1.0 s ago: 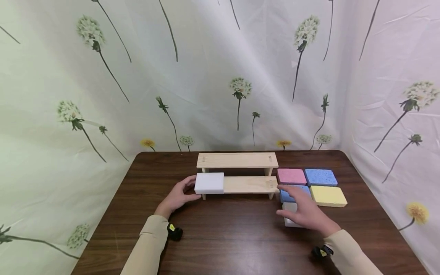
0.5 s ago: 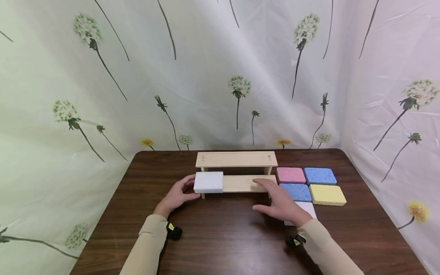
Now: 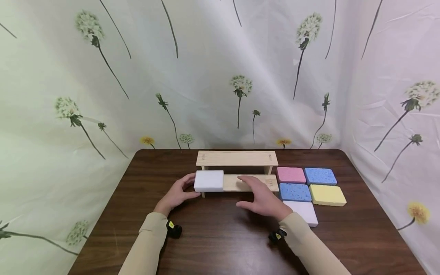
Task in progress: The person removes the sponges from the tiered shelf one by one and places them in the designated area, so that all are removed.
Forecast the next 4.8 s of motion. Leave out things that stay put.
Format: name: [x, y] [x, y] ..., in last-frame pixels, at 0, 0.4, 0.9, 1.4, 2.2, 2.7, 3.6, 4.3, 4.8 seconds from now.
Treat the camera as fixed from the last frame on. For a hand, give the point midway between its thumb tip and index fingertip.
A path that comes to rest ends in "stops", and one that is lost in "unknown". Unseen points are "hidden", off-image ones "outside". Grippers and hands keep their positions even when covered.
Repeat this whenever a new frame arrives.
white rectangular sponge: [209, 180] [209, 180] [209, 180] [209, 180] [210, 181] [214, 182] [222, 184] [229, 185] [235, 186]
right hand: [229, 190] [225, 186] [217, 182] [211, 178] [212, 179] unknown

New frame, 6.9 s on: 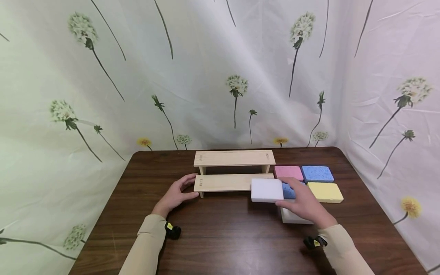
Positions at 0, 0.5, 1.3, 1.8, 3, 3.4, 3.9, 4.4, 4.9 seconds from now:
white rectangular sponge: [267, 190] [276, 190] [293, 191] [305, 194] [331, 204] [335, 209] [334, 213] stops
right hand: [268, 190] [277, 191] [295, 192] [306, 195] [332, 204] [336, 209] [335, 216] stops

